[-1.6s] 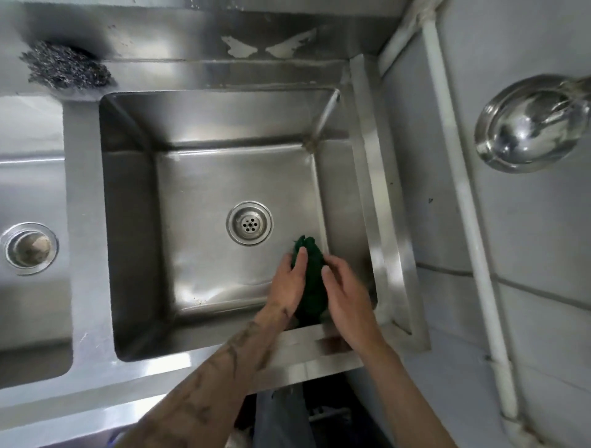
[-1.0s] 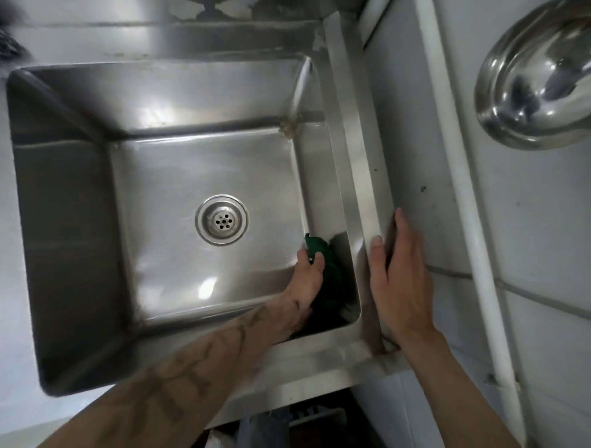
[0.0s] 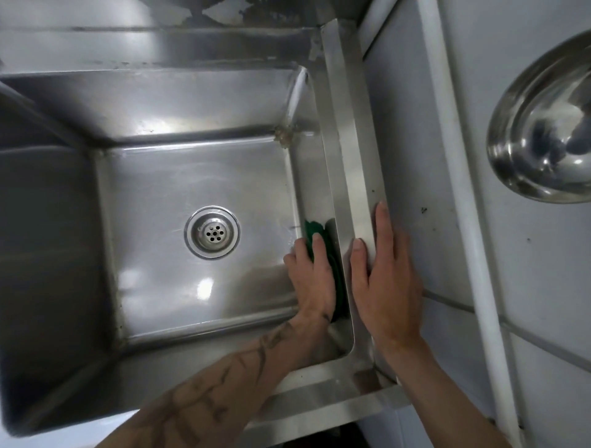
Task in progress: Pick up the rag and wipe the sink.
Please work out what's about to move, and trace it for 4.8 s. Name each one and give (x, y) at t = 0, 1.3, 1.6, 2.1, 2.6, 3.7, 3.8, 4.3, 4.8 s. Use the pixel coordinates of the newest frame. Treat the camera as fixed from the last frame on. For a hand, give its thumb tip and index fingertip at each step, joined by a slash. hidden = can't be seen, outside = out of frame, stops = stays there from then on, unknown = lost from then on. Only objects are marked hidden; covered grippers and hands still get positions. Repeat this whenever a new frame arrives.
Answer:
green rag: (331, 266) (318, 159) (308, 159) (299, 148) (344, 62) (340, 71) (345, 83) (366, 171) (369, 203)
left hand: (315, 236)/(322, 245) (307, 136)/(316, 128) (299, 133)/(301, 134) (288, 125)/(292, 129) (384, 100)/(380, 70) (381, 109)/(378, 73) (386, 133)/(382, 97) (390, 215)/(391, 186) (390, 240)/(388, 218)
right hand: (359, 241)/(383, 204) (355, 242)/(379, 206) (356, 243)/(377, 207) (354, 243)/(375, 205) (354, 242)/(374, 205) (386, 281)/(395, 277) (387, 288)/(394, 286) (401, 308)/(401, 302) (425, 333)/(417, 316)

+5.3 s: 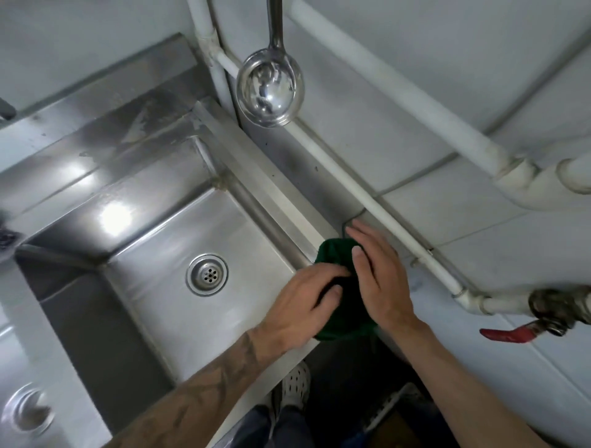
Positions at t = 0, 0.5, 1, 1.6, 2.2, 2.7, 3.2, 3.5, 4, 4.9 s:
green rag: (344, 288) (320, 286) (311, 300) (292, 320) (280, 330) (285, 327) (278, 334) (223, 378) outside outside
left hand: (335, 283)/(347, 274) (280, 321)/(278, 314) (274, 317)/(275, 312) (204, 380)/(199, 370) (191, 398)/(191, 384) (190, 398)/(193, 386) (194, 396)/(191, 384) (186, 397)/(186, 379) outside outside
right hand: (361, 245)/(350, 225) (306, 288)/(321, 253) (300, 303)/(310, 272) (288, 316)/(291, 291) (273, 319)/(286, 297) (277, 318)/(288, 295) (272, 326)/(281, 304) (208, 385)/(224, 356) outside/(140, 427) (40, 447)/(51, 408)

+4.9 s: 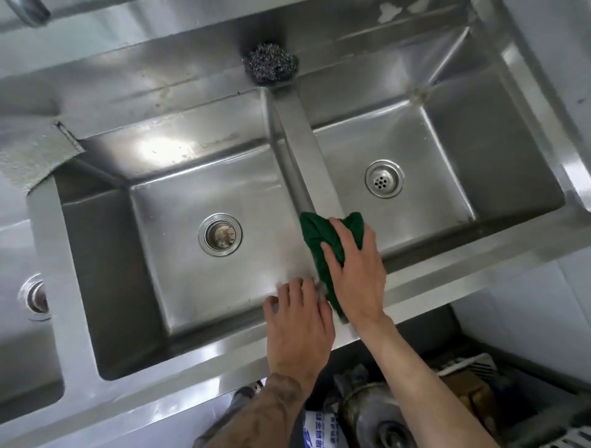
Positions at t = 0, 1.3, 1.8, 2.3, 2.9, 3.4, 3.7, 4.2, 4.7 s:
green rag: (329, 248) (281, 128) (284, 133) (291, 152) (335, 272) (310, 309) (230, 342) (225, 341) (200, 351)
left hand: (317, 299)/(310, 292) (318, 296)/(310, 290) (318, 294)/(310, 285) (318, 295)/(311, 288) (312, 296)/(308, 291) (176, 358)/(171, 348) (165, 362)/(163, 346) (165, 361)/(162, 351) (161, 364)/(162, 356)
right hand: (325, 241)/(333, 217) (280, 121)/(293, 112) (281, 126)/(293, 116) (289, 143)/(300, 129) (340, 269)/(345, 247) (303, 310)/(313, 285) (225, 345)/(233, 317) (220, 345)/(229, 317) (195, 355)/(203, 327)

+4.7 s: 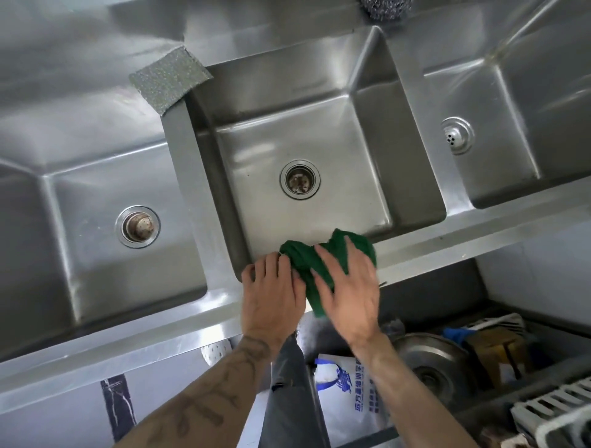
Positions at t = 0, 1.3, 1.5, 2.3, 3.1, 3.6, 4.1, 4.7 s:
green rag: (323, 263) (196, 254) (178, 176) (158, 114) (188, 237) (210, 290) (195, 305) (78, 348)
left hand: (288, 273)/(283, 269) (172, 301)/(168, 295) (172, 303)/(167, 297) (176, 301)/(170, 296) (171, 301)/(168, 297) (168, 301)/(169, 297) (130, 321)/(135, 308) (38, 352)/(37, 342)
right hand: (320, 266)/(323, 244) (191, 248)/(208, 225) (174, 177)/(189, 158) (154, 114)/(170, 100) (184, 236)/(193, 210) (209, 293)/(214, 269) (185, 316)/(192, 292) (68, 358)/(78, 328)

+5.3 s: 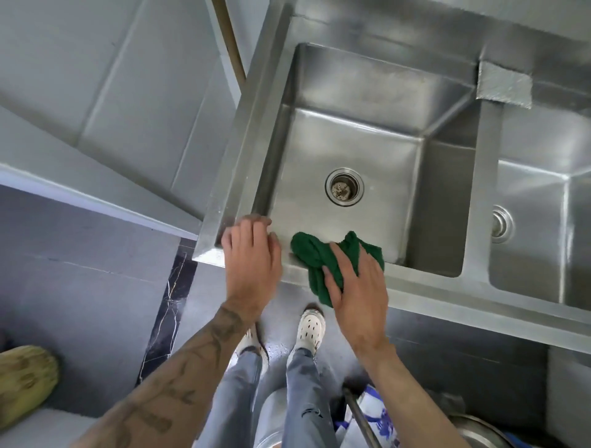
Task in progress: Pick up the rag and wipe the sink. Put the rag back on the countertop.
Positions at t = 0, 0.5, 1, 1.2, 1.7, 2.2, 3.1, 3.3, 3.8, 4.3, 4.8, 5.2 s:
green rag: (331, 260) (266, 243) (219, 198) (212, 212) (217, 168) (235, 102) (251, 63) (253, 44) (222, 120) (177, 245) (334, 358) hidden
left hand: (267, 233)/(263, 230) (233, 227)/(240, 223) (201, 229)/(197, 223) (180, 237)/(196, 236) (204, 219)/(205, 237) (206, 224)/(196, 237) (204, 210)/(202, 231) (205, 213)/(205, 233) (194, 228)/(189, 228) (186, 255)/(188, 245) (284, 305)/(280, 282) outside
right hand: (332, 265)/(339, 245) (274, 256)/(277, 232) (225, 205)/(218, 181) (226, 235)/(211, 216) (219, 180)/(211, 160) (236, 113)/(232, 96) (246, 68)/(243, 54) (243, 45)/(248, 33) (221, 123)/(223, 109) (192, 264)/(191, 235) (370, 325)/(369, 323) outside

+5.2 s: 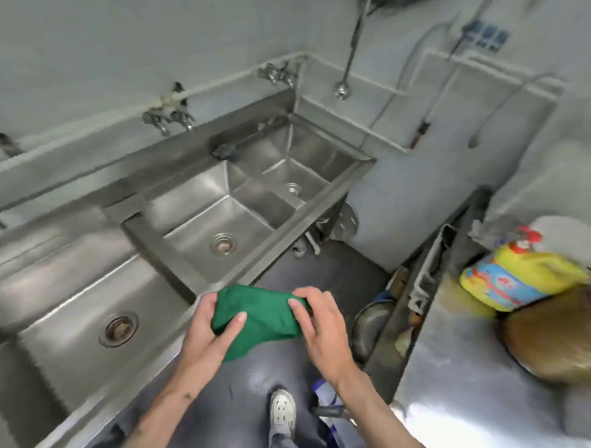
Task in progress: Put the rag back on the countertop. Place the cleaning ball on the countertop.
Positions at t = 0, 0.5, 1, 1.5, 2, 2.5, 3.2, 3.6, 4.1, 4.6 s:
green rag: (257, 316) (547, 275) (518, 322) (503, 319) (490, 302) (490, 302) hidden hidden hidden hidden
silver scouring pad: (126, 208) (126, 208) (126, 208) (126, 208) (126, 208) (126, 208) (126, 208) (126, 208) (140, 209) (160, 186)
left hand: (246, 314)/(236, 296) (480, 273)/(480, 261) (464, 320)/(455, 308) (473, 328)/(471, 314) (458, 306)/(455, 286) (367, 207)/(362, 190) (213, 161)/(197, 154) (164, 187)/(147, 181) (150, 206)/(140, 203) (156, 181)/(155, 184)
right hand: (295, 301)/(292, 300) (548, 288)/(543, 285) (521, 344)/(518, 345) (488, 340)/(495, 329) (487, 319)/(492, 315) (389, 210)/(397, 199) (246, 150)/(245, 140) (233, 154)/(229, 141) (233, 162)/(223, 153) (230, 160)/(224, 149)

